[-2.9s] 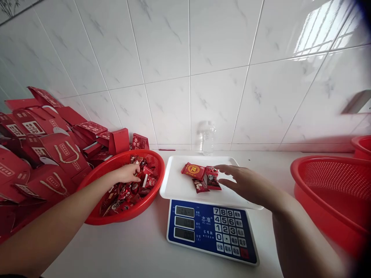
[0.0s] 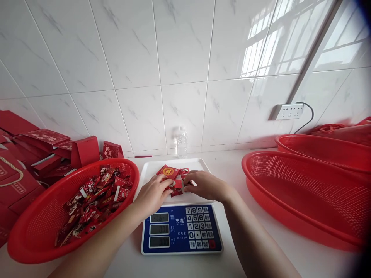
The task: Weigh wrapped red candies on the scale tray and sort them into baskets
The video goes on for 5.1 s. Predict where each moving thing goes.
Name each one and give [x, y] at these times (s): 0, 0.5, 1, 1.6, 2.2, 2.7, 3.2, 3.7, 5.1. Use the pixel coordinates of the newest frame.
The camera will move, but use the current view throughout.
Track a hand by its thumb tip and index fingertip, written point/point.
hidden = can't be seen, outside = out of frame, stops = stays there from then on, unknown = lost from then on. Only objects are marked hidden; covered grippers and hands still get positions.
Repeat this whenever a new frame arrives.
large red packet with gold emblem: [169, 171] [169, 171] [165, 171] [161, 174] [169, 177] stops
small orange-red candy: [165, 185] [163, 184] [161, 183] [164, 186] [173, 193] [180, 194] stops
red candy with round white logo: [176, 188] [176, 188] hidden hidden hidden hidden [187, 183] [189, 176] [188, 181]
dark red and black candy: [187, 184] [188, 185] hidden hidden hidden hidden hidden hidden [233, 181]
left hand: [169, 188]/[173, 182] [161, 204]/[166, 195] [155, 234]/[163, 220] [156, 235]/[164, 225] [158, 236]/[167, 229] [158, 235]/[167, 231] [159, 233]/[167, 231] stops
right hand: [184, 187]/[181, 190] [177, 183]/[177, 178] [160, 194]/[162, 175] [168, 194]/[158, 186] [183, 190]/[170, 186] [174, 194]/[166, 181] [191, 185]/[183, 174] [195, 172]/[188, 164] [190, 183]/[188, 173]

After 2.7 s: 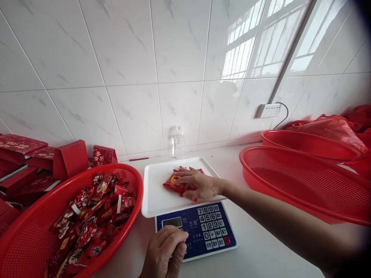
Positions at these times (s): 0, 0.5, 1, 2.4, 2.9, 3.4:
right hand: [184, 197]/[173, 184] [199, 185]/[188, 175] [201, 172]/[192, 164] [198, 183]/[193, 173] [209, 181]/[196, 181] [266, 165]/[259, 164]

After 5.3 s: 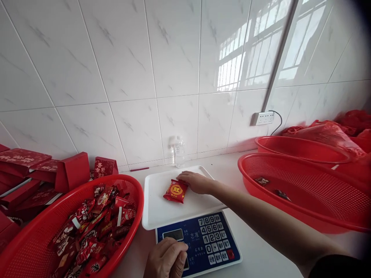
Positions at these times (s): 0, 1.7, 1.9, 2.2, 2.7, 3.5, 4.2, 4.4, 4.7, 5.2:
large red packet with gold emblem: [176, 191] [210, 184] [251, 171] hidden hidden hidden hidden hidden hidden hidden
small orange-red candy: hidden hidden hidden hidden hidden hidden hidden [156, 202] [161, 201] [164, 200]
long red candy with white lettering: hidden hidden hidden hidden hidden hidden [163, 181] [179, 187] [185, 194] [188, 193]
small dark red and white candy: hidden hidden hidden hidden hidden hidden [171, 176] [186, 184] [190, 182] [190, 182]
small gold-tipped candy: hidden hidden hidden hidden hidden hidden hidden [180, 196] [194, 203] [194, 203]
left hand: [184, 254]/[189, 251] [185, 257]/[191, 254] [188, 258]/[194, 256] [189, 255]/[196, 256] [123, 226]/[126, 230] [118, 232]/[112, 236] [172, 189]/[168, 185] [180, 189]/[176, 179] [177, 189]/[176, 181] [179, 202]/[183, 193]
right hand: [189, 182]/[176, 181] [209, 189]/[203, 182] [250, 173]/[248, 168] [233, 179]/[232, 167] [204, 191]/[196, 171] [206, 194]/[196, 175] [190, 195]/[183, 179] [191, 194]/[184, 180] [192, 198]/[183, 185] [198, 201]/[188, 193]

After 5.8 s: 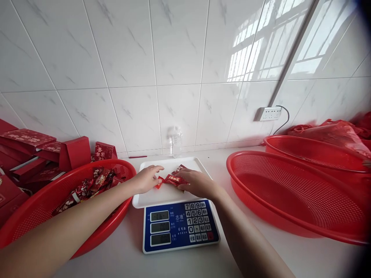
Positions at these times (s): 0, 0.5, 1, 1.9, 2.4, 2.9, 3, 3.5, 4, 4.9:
red packet with white seam and logo: hidden hidden hidden hidden outside outside [179, 277] [179, 165] [177, 163] [175, 163]
left hand: [159, 179]/[163, 170] [114, 203]/[115, 197] [103, 214]/[114, 208] [114, 157]/[118, 171] [172, 159]/[174, 164] unknown
right hand: [180, 186]/[174, 180] [197, 159]/[196, 145] [188, 166]/[184, 155] [180, 171]/[176, 162] [173, 171]/[170, 164] [184, 162]/[180, 161] [182, 163]/[179, 163] [176, 174]/[174, 172] [175, 168]/[169, 180] [175, 169]/[172, 184]

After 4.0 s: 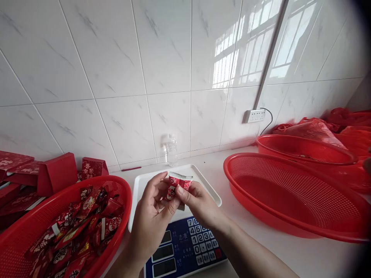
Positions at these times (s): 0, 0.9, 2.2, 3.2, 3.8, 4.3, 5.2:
red packet with white seam and logo: [179, 185] [177, 186] [170, 195] [163, 200] [189, 183] [185, 188] hidden
left hand: [176, 193]/[168, 173] [175, 192]/[167, 173] [168, 189]/[171, 202] [150, 182]/[172, 182] [164, 198]/[165, 194] [173, 201]/[176, 193] [169, 204]/[175, 194]
right hand: [176, 188]/[170, 201] [175, 189]/[173, 206] [172, 195]/[177, 201] [161, 214]/[166, 220] [189, 179]/[195, 185] [183, 192]/[176, 188] [186, 192]/[175, 190]

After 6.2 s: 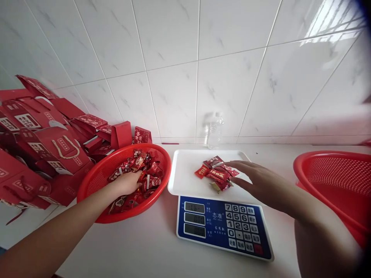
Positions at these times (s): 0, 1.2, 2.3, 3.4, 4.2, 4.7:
long red candy with white lettering: [219, 177] [219, 177] [219, 177] hidden [231, 181] hidden
small gold-tipped candy: [216, 186] [216, 186] [216, 186] hidden [222, 181] hidden
right hand: [230, 176]/[223, 165] [229, 179]/[217, 166] [225, 184]/[212, 174] [217, 190]/[202, 180] [234, 184]/[225, 179] [219, 187]/[211, 185]

